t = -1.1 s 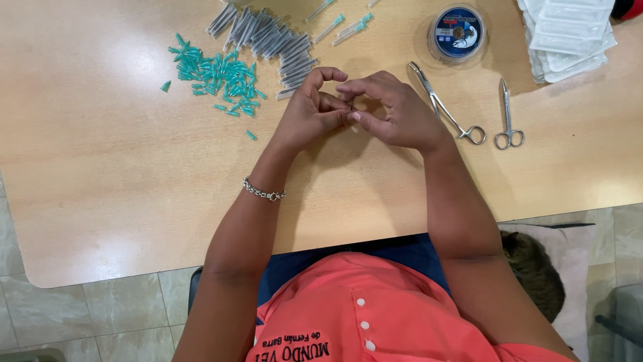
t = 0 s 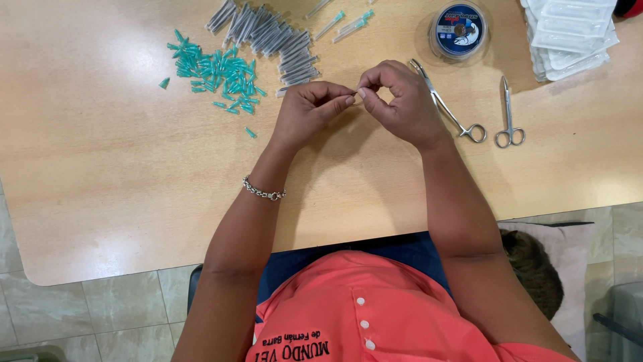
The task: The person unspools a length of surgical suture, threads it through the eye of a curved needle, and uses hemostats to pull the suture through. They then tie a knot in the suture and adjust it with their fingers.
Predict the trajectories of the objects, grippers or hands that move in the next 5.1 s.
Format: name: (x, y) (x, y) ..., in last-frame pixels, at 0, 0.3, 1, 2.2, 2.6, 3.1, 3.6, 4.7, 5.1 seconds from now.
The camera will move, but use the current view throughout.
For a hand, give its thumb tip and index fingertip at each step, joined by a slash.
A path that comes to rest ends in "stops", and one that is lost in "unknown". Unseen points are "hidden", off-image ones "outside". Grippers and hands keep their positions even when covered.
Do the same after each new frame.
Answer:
curved needle with suture thread: (357, 94) (359, 89) (354, 86) (352, 89) (353, 92) (344, 100) (336, 107) (360, 80) (347, 91)
left hand: (352, 101)/(354, 96) (349, 96)/(349, 95) (346, 95)/(347, 101) (346, 98)/(346, 102) (344, 106)/(344, 111) (345, 113)/(343, 113) (338, 113)/(336, 112) (299, 90)/(294, 88) (303, 94)/(309, 86)
right hand: (361, 91)/(363, 92) (351, 101)/(359, 76) (351, 107)/(354, 69) (349, 112)/(351, 64) (350, 114)/(347, 70) (339, 118)/(331, 96) (338, 110)/(335, 104) (366, 76)/(366, 77) (352, 88)/(353, 88)

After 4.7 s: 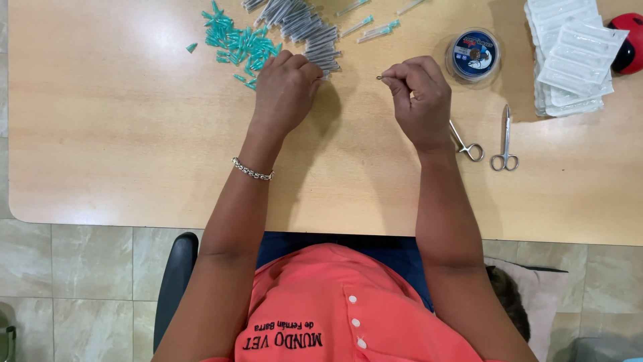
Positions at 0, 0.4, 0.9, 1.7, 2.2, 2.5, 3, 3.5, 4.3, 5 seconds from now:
curved needle with suture thread: (382, 77) (367, 85) (359, 89) (357, 91) (360, 94) (362, 91) (362, 90) (358, 98) stops
left hand: (320, 80)/(317, 77) (324, 83)/(332, 76) (342, 87)/(347, 88) (347, 91)/(352, 90) (349, 93)/(352, 95) (346, 91)/(356, 85) (345, 92)/(357, 89) (350, 100)/(352, 105) (348, 98)/(358, 88) (353, 103)/(356, 84)
right hand: (388, 74)/(387, 75) (373, 83)/(374, 83) (363, 85)/(366, 86) (358, 91)/(362, 84) (351, 102)/(358, 78) (369, 89)/(371, 68) (367, 92)/(367, 75) (358, 104)/(363, 89) (358, 103)/(366, 95) (355, 98)/(365, 93)

